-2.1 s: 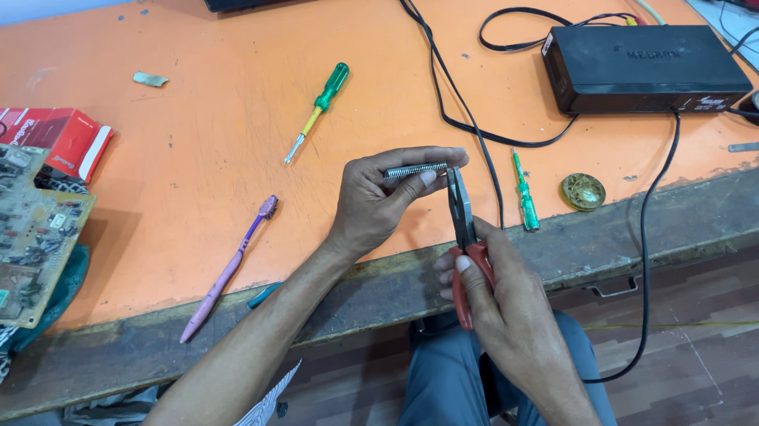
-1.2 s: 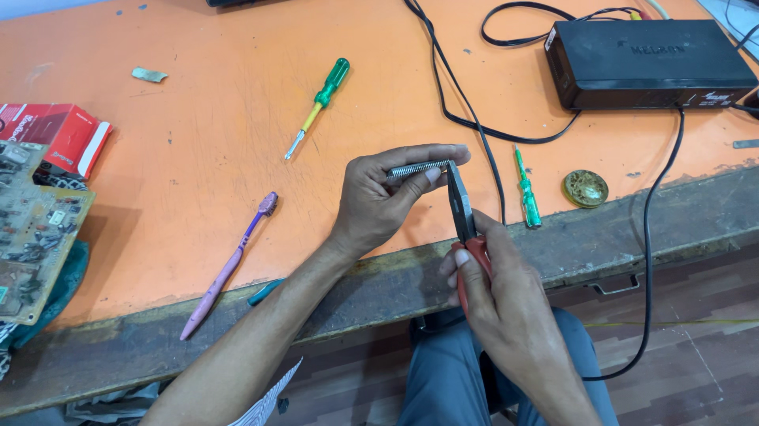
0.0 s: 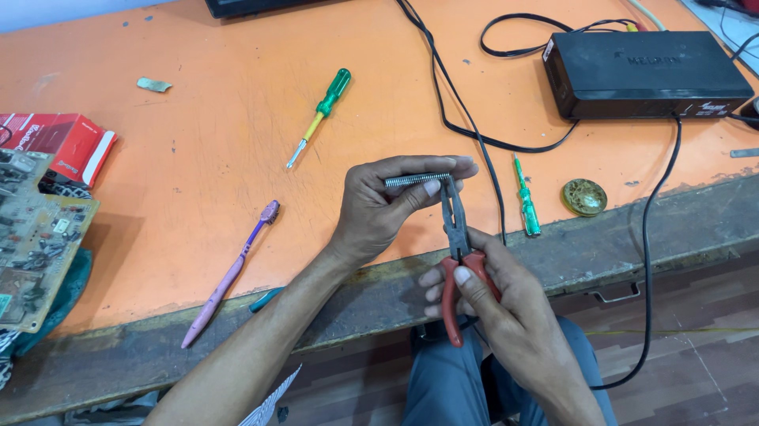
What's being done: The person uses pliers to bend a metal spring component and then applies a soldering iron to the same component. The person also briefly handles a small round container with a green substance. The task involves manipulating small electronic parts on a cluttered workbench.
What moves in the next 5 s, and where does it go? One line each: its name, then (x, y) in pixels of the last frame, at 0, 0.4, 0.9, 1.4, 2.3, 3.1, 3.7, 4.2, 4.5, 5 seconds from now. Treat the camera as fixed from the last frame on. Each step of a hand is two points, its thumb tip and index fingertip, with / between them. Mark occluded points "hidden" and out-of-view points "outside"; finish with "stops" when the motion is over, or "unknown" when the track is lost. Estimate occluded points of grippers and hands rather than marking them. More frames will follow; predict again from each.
black chip with metal pins: (416, 180) (413, 172) (410, 169) (397, 164) (405, 157) (445, 194) (452, 195) hidden hidden hidden
red-handled needle-nose pliers: (460, 252) (459, 255) (461, 257) (479, 253) (457, 197) stops
small round container of greenish paste: (584, 198) (584, 198) (584, 198) (584, 198) (576, 194) (490, 191) stops
left hand: (437, 185)/(454, 161) (429, 177)/(445, 152) (426, 170)/(439, 155) (414, 163)/(424, 148) (389, 150)/(419, 135) (443, 206)/(453, 160) (435, 212)/(462, 161) (439, 214)/(461, 167) (442, 214)/(463, 165) (442, 212)/(462, 159)
right hand: (460, 271)/(448, 238) (459, 274)/(447, 241) (463, 272)/(446, 239) (471, 270)/(465, 230) (555, 204)/(601, 154) (471, 210)/(542, 154) (473, 212)/(552, 154) (474, 209)/(553, 154) (467, 209)/(552, 152) (459, 211)/(548, 153)

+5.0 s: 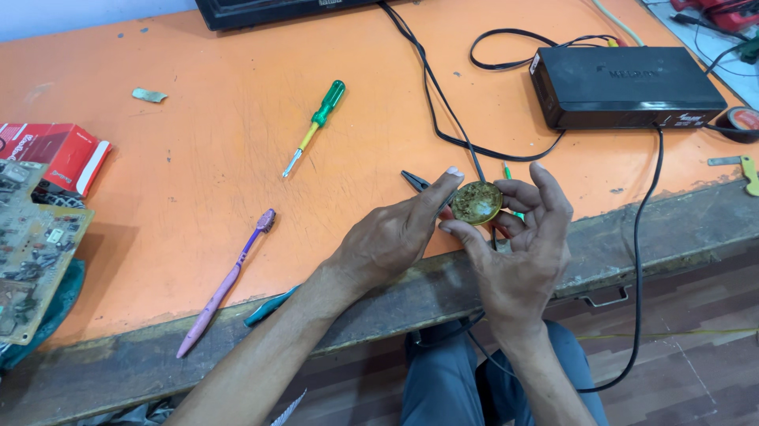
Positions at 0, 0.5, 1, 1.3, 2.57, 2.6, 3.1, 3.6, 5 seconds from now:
left hand: (432, 222)/(451, 170) (440, 224)/(452, 169) (437, 229)/(455, 169) (429, 216)/(437, 154) (432, 220)/(438, 155) (431, 220)/(439, 154) (430, 232)/(453, 158) (427, 223)/(461, 177) (432, 209)/(446, 156)
right hand: (449, 221)/(533, 166) (448, 221)/(532, 171) (449, 220)/(533, 177) (448, 219)/(531, 177) (438, 228)/(516, 185) (437, 230)/(514, 186) (437, 228)/(516, 186) (448, 226)/(527, 189) (443, 228)/(522, 189)

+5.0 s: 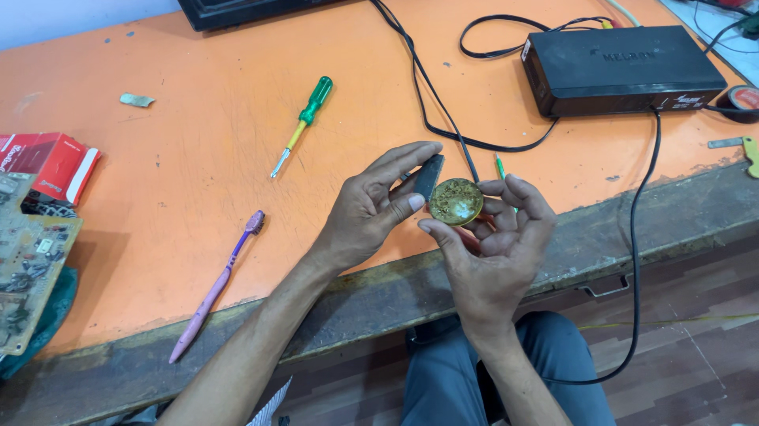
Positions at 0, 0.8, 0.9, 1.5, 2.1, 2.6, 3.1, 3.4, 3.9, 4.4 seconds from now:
black chip with metal pins: (427, 179) (427, 177) (426, 177) (428, 179) (427, 178) (431, 180) (433, 186) (417, 179) (400, 191) (408, 176)
left hand: (420, 203)/(431, 148) (422, 203)/(430, 147) (424, 202)/(430, 146) (421, 207)/(431, 150) (417, 203)/(429, 149) (420, 206)/(434, 153) (425, 209)/(444, 162) (411, 182)/(430, 163) (391, 166)/(407, 161) (413, 203)/(414, 148)

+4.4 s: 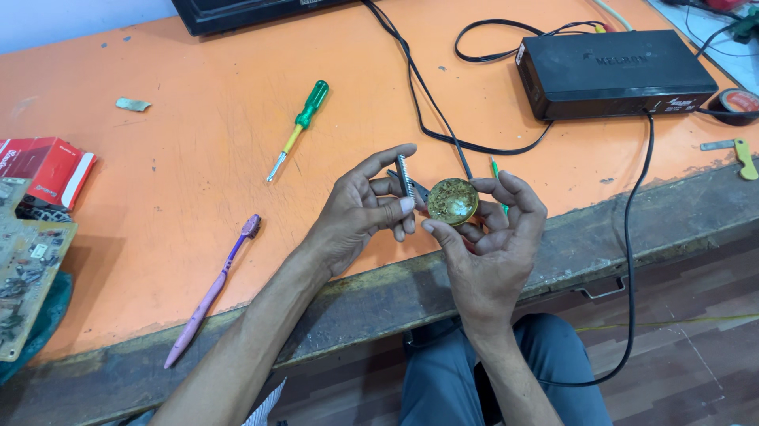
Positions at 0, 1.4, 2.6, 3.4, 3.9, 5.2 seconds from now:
black chip with metal pins: (404, 178) (414, 182) (415, 195) (415, 201) (412, 202) (407, 210)
left hand: (409, 205)/(410, 150) (413, 212)/(416, 160) (409, 224)/(423, 174) (409, 228)/(422, 178) (406, 228)/(421, 183) (389, 232)/(422, 186)

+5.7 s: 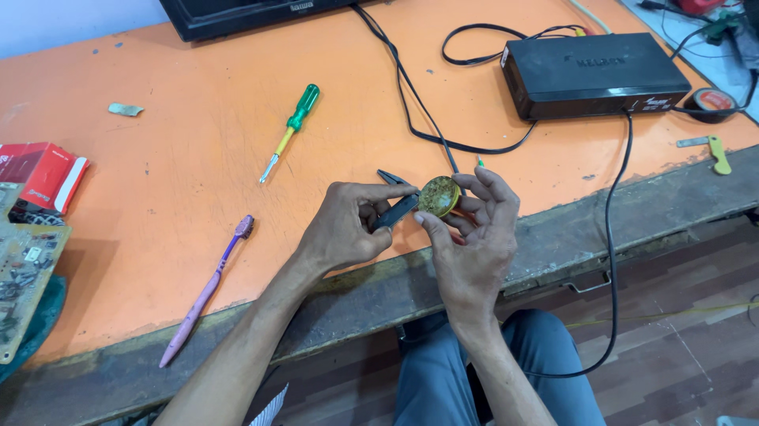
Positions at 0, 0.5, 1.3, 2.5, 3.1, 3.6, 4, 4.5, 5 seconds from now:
black chip with metal pins: (396, 212) (329, 213) (307, 184) (373, 205) (370, 213) (372, 216) (365, 217) (368, 220) (371, 221)
small round container of greenish paste: (439, 196) (459, 192) (466, 177) stops
yellow soldering iron: hidden hidden hidden (586, 273) (559, 250) (500, 218) (498, 212) (469, 203) (464, 202)
left hand: (379, 229)/(411, 190) (318, 237)/(337, 189) (314, 205)/(318, 175) (372, 228)/(384, 199) (366, 241)/(386, 207) (366, 245)/(389, 196) (364, 244)/(381, 205) (359, 244)/(393, 160) (368, 254)/(394, 161)
right hand: (422, 213)/(478, 170) (440, 202)/(477, 169) (613, 195)/(601, 202) (564, 210)/(548, 219) (555, 209)/(538, 219) (517, 205)/(526, 209) (517, 197)/(522, 205) (488, 189)/(490, 193) (484, 186)/(500, 185)

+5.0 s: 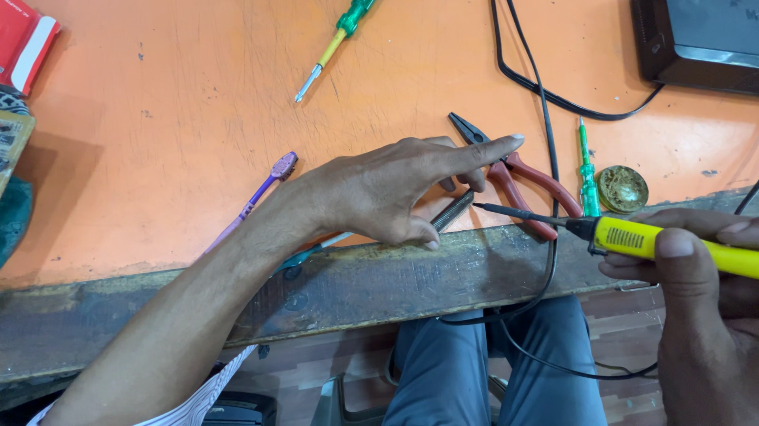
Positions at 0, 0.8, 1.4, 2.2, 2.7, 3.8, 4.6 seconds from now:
black chip with metal pins: (451, 212) (448, 211) (445, 203) (447, 183) (449, 198) (449, 213) (450, 215)
yellow soldering iron: (623, 237) (633, 230) (629, 225) (672, 235) (649, 240) (617, 221) (616, 223)
left hand: (430, 249)/(515, 136) (436, 249)/(471, 201) (429, 241)/(477, 149) (430, 216)/(469, 128) (423, 227)/(478, 141) (428, 249)/(488, 141) (428, 248)/(490, 142)
right hand: (684, 233)/(697, 229) (693, 208)/(660, 217) (683, 202)/(658, 210) (758, 232)/(687, 242) (727, 231)/(672, 237) (675, 200)/(654, 209) (679, 204)/(662, 213)

